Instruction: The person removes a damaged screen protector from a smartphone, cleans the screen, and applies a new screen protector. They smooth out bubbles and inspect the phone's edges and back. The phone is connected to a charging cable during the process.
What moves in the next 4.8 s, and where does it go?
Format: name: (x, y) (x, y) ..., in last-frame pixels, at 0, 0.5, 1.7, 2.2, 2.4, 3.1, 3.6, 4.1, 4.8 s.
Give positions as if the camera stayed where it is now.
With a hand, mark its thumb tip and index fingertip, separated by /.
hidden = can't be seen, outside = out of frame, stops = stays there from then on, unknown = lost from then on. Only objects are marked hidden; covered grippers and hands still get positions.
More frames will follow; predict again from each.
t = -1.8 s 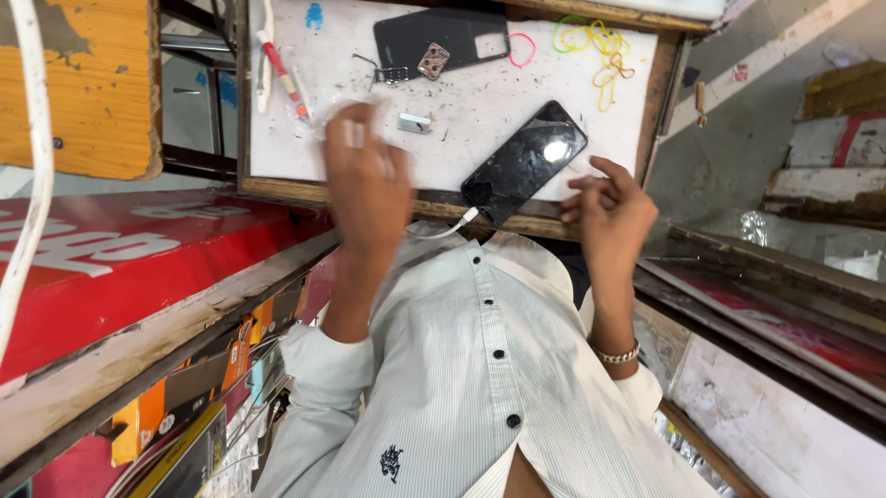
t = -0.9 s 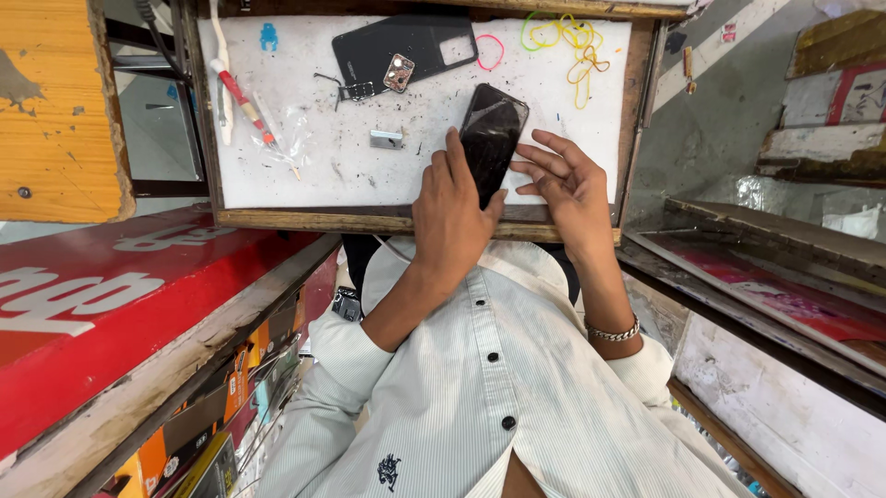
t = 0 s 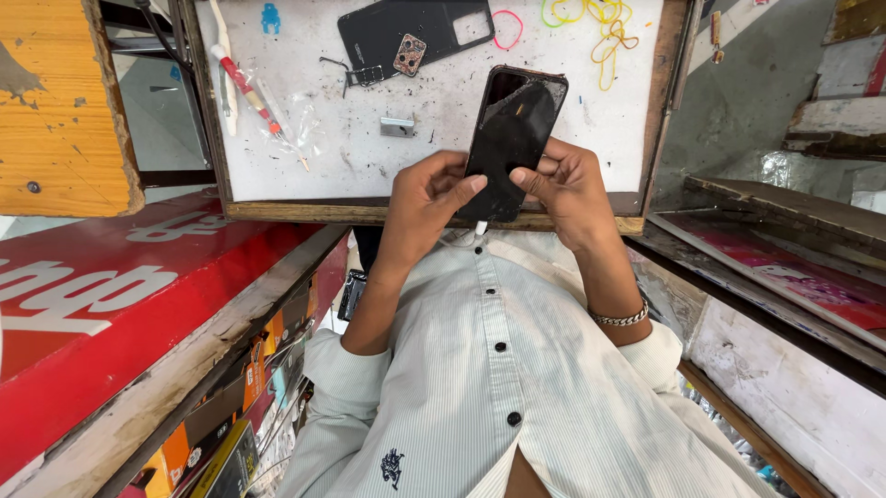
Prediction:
black smartphone with cracked screen: (511, 142) (514, 170) (529, 238) (526, 249) (528, 253) (536, 273) (525, 264) (517, 272) (505, 284)
white charging cable: (464, 238) (439, 285) hidden (184, 78) stops
left hand: (484, 180)/(484, 163) (477, 221)/(471, 211) (469, 297)/(464, 274) (472, 307)/(464, 283) (475, 320)/(463, 290) (471, 333)/(457, 303) (472, 324)/(461, 296) (493, 264)/(478, 233) (517, 279)/(524, 237)
right hand: (512, 173)/(508, 150) (517, 210)/(509, 176) (512, 282)/(526, 272) (512, 290)/(521, 276) (517, 292)/(524, 280) (523, 309)/(532, 293) (507, 308)/(526, 287) (502, 312)/(503, 278) (497, 317)/(496, 289)

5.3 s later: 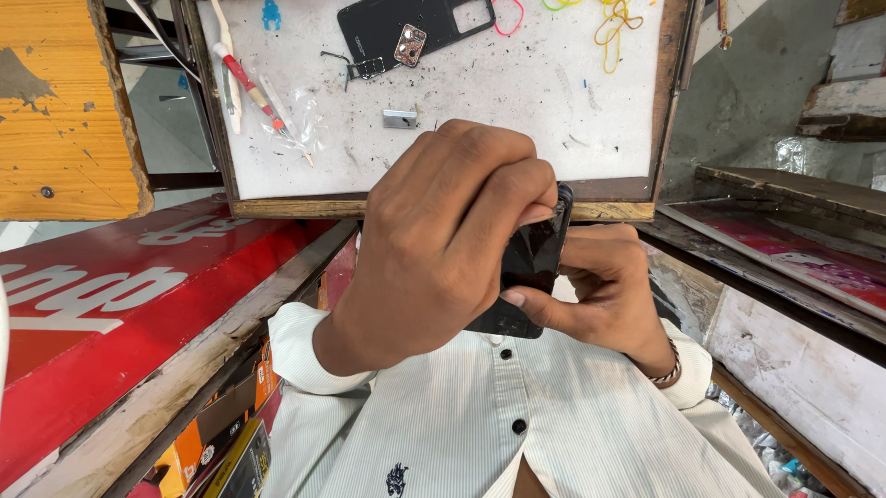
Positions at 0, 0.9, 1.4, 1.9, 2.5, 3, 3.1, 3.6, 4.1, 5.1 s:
black smartphone with cracked screen: (519, 259) (533, 254) (546, 253) (553, 250) (547, 253) (544, 256) (543, 256) (537, 254) (542, 248) (546, 216)
left hand: (546, 200)/(534, 183) (492, 63)/(489, 96) (587, 83)/(570, 85) (621, 208)/(639, 160) (582, 210)/(605, 181) (578, 198)/(576, 183) (575, 193)/(577, 178) (549, 187)/(559, 185) (585, 228)/(612, 182) (558, 148)/(636, 114)
right hand: (512, 296)/(513, 266) (542, 292)/(543, 270) (554, 295)/(555, 272) (541, 290)/(545, 265) (535, 290)/(539, 266) (528, 288)/(539, 268) (528, 288)/(536, 268) (525, 286)/(530, 263) (530, 281)/(538, 263) (526, 228)/(541, 216)

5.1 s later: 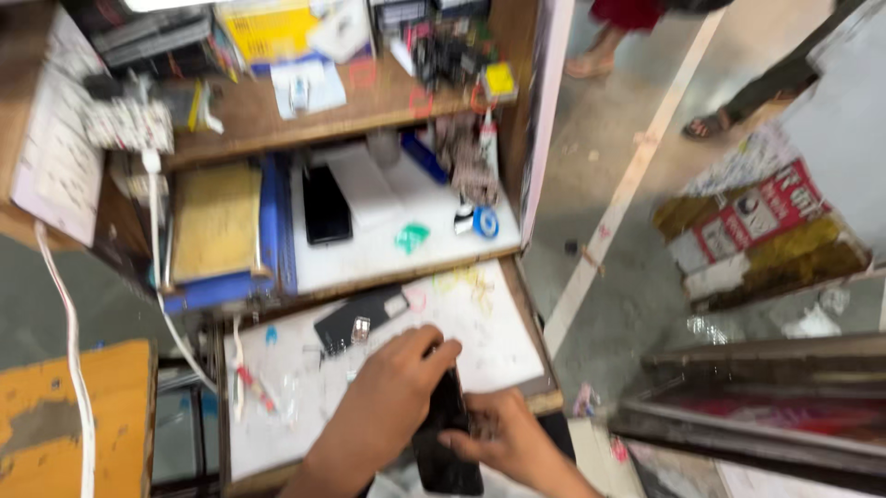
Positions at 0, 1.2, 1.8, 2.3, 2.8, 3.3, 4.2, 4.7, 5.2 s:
black smartphone with cracked screen: (446, 422) (463, 434) (479, 437) (461, 421) (462, 422) (463, 429) (457, 421) (445, 367) (469, 360)
white charging cable: (180, 342) (180, 342) (180, 342) (180, 342) (180, 342) (180, 342) (180, 342) outside (314, 459)
left hand: (427, 377)/(456, 350) (445, 298)/(439, 289) (433, 285)/(432, 308) (461, 380)/(458, 352) (456, 377)/(449, 358) (456, 394)/(455, 363) (385, 444)/(420, 373) outside (317, 469)/(330, 432)
right hand: (446, 439)/(456, 427) (476, 453)/(484, 444) (495, 467)/(494, 450) (478, 453)/(472, 429) (474, 456)/(471, 433) (474, 464)/(472, 442) (468, 450)/(463, 428) (449, 390)/(445, 379) (478, 368)/(464, 355)

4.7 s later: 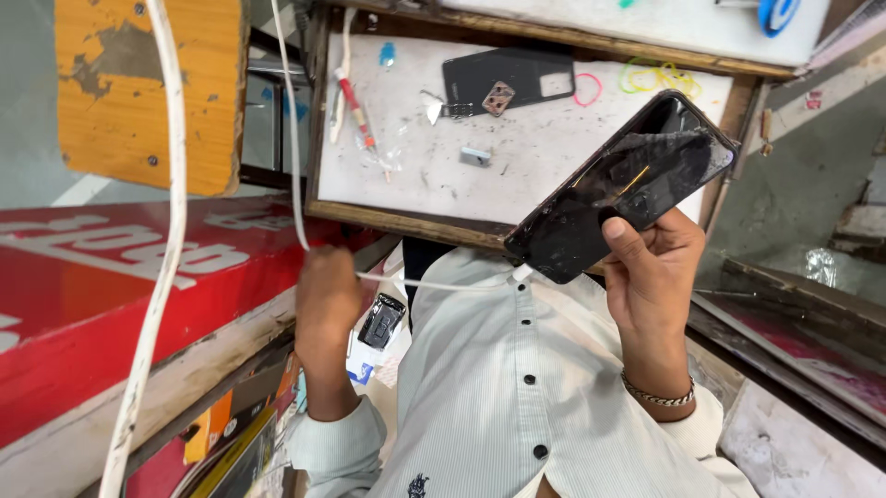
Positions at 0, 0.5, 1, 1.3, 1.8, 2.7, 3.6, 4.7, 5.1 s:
black smartphone with cracked screen: (622, 187) (669, 195) (734, 176) (744, 171) (749, 180) (728, 175) (735, 185) (621, 181) (584, 175)
white charging cable: (316, 257) (403, 206) (437, 183) (455, 176) (439, 209) (413, 196) (304, 136) outside outside
left hand: (362, 284)/(349, 271) (411, 227)/(438, 196) (499, 212)/(504, 184) (532, 212)/(533, 184) (631, 261)/(631, 232) (610, 254)/(596, 235) (337, 179)/(346, 164) (617, 209)/(609, 166) (617, 220)/(590, 149)
right hand: (612, 218)/(612, 201) (679, 212)/(661, 184) (712, 205)/(719, 167) (726, 199)/(727, 155) (725, 206)/(733, 166) (765, 218)/(699, 146) (779, 225)/(693, 165) (647, 195)/(618, 174) (647, 195)/(600, 174)

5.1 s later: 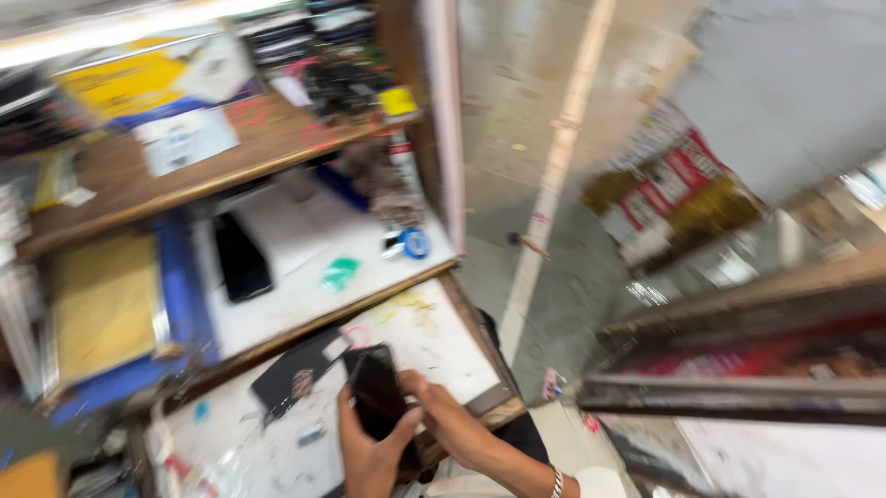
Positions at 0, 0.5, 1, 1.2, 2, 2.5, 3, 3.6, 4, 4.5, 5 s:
black smartphone with cracked screen: (378, 397) (384, 397) (407, 383) (398, 390) (416, 386) (416, 389) (440, 393) (459, 391) (456, 400) (460, 409) (442, 403)
left hand: (417, 412)/(373, 376) (420, 408)/(368, 375) (405, 397)/(403, 385) (399, 401)/(402, 399) (414, 432)/(417, 429) (411, 434)/(415, 424) (428, 450)/(428, 423) (428, 475)/(423, 429) (445, 462)/(428, 427) (455, 478)/(450, 461) (446, 461)/(440, 445)
right hand: (425, 380)/(395, 384) (412, 384)/(407, 403) (425, 379)/(425, 383) (415, 382)/(411, 380) (417, 354)/(408, 331) (418, 356)/(408, 328) (450, 359)/(412, 330) (476, 359)/(426, 328) (474, 375)/(419, 342) (479, 387)/(420, 353) (445, 384)/(415, 353)

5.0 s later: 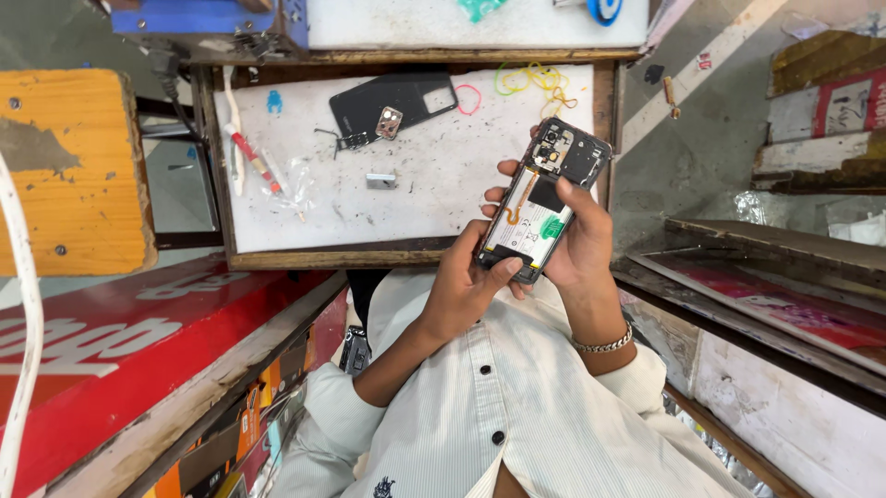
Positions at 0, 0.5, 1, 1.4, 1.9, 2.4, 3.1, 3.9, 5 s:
black smartphone with cracked screen: (543, 201) (538, 203) (526, 203) (525, 196) (515, 183) (480, 189) (483, 211) (515, 243) (568, 315)
left hand: (517, 259)/(513, 241) (441, 203)/(449, 201) (484, 241)/(480, 215) (493, 252)/(519, 200) (498, 234)/(522, 198) (470, 211)/(466, 179) (444, 239)/(459, 199) (434, 262)/(459, 243) (589, 302)/(603, 272)
right hand: (565, 181)/(537, 130) (547, 177)/(530, 144) (554, 172)/(509, 144) (578, 158)/(505, 165) (566, 148)/(490, 160) (540, 162)/(513, 146) (510, 189)/(506, 158) (556, 203)/(516, 171) (604, 305)/(563, 256)

